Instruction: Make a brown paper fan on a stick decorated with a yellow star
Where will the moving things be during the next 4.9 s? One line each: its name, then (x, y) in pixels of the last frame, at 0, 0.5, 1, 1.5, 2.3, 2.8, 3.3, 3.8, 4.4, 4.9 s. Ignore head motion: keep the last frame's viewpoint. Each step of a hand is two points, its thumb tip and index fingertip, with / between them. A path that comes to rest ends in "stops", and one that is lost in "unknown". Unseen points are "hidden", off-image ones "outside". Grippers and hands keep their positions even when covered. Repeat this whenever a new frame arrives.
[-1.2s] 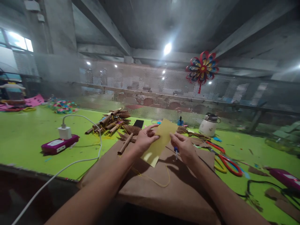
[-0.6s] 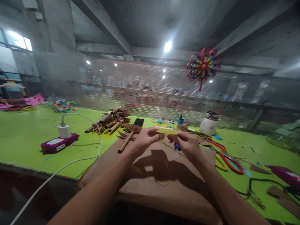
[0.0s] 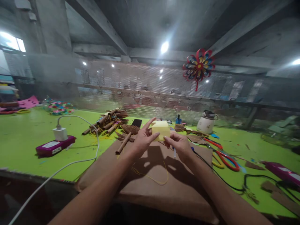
yellow paper strip: (161, 130) (159, 130) (157, 129) (160, 134) (161, 135) (160, 134) (160, 136) (162, 134) (163, 134) (160, 137)
left hand: (161, 133)/(156, 118) (161, 135)/(151, 120) (160, 135)/(147, 120) (161, 135)/(162, 138) (164, 143)/(164, 146) (163, 141)/(160, 146) (161, 139)/(158, 145) (163, 141)/(163, 147) (161, 138)/(164, 136) (159, 134)/(163, 134)

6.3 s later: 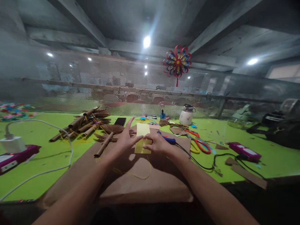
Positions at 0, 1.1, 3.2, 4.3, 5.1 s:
yellow paper strip: (143, 138) (137, 133) (125, 124) (126, 124) (129, 122)
scissors with red and yellow handles: (197, 144) (197, 144) (131, 176) (122, 168) (128, 160)
left hand: (144, 138)/(141, 125) (138, 134)/(137, 138) (122, 126)/(119, 126) (124, 127)/(122, 124) (127, 127)/(126, 127)
right hand: (144, 148)/(141, 142) (159, 127)/(158, 129) (136, 159)/(126, 175) (130, 154)/(122, 161) (126, 152)/(120, 151)

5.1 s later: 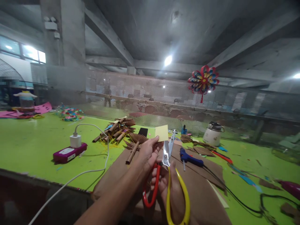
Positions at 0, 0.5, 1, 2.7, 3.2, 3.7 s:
scissors with red and yellow handles: (166, 170) (167, 170) hidden hidden (216, 163) (229, 169)

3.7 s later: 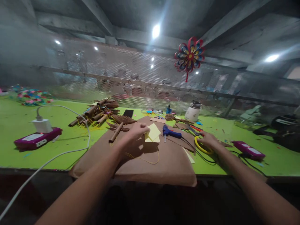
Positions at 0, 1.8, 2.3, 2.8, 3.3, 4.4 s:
yellow paper strip: hidden outside (167, 161) (168, 155) (169, 156) hidden
large brown paper sheet: (143, 153) (142, 146) (141, 136) (138, 136) (139, 142) (146, 153)
right hand: (198, 139)/(198, 135) (220, 216)/(216, 213) (165, 157)/(160, 153) (165, 153)/(161, 147) (166, 148)/(165, 146) (156, 125)/(157, 127)

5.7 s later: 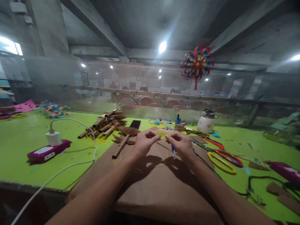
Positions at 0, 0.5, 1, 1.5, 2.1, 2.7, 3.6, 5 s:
small yellow paper piece: (163, 134) (162, 134) (163, 136) (162, 141) (163, 137) (164, 135) (158, 134) (163, 139)
left hand: (162, 137)/(158, 138) (161, 135)/(155, 125) (160, 136)/(154, 126) (162, 139)/(162, 140) (162, 140)/(161, 145) (163, 139)/(161, 145) (159, 137)/(160, 135) (167, 144)/(167, 147)
right hand: (166, 136)/(168, 140) (165, 136)/(168, 139) (164, 138)/(165, 142) (163, 138)/(167, 145) (164, 141)/(163, 142) (163, 140)/(163, 141) (168, 138)/(167, 130) (166, 139)/(167, 142)

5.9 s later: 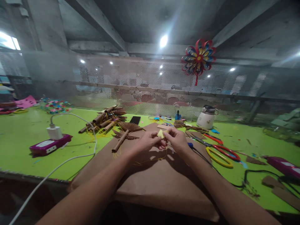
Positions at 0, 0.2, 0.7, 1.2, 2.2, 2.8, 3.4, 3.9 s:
right hand: (163, 133)/(165, 136) (163, 133)/(165, 136) (163, 133)/(165, 136) (163, 133)/(165, 130) (163, 132)/(165, 130) (164, 133)/(164, 129) (164, 133)/(166, 138) (163, 133)/(166, 137)

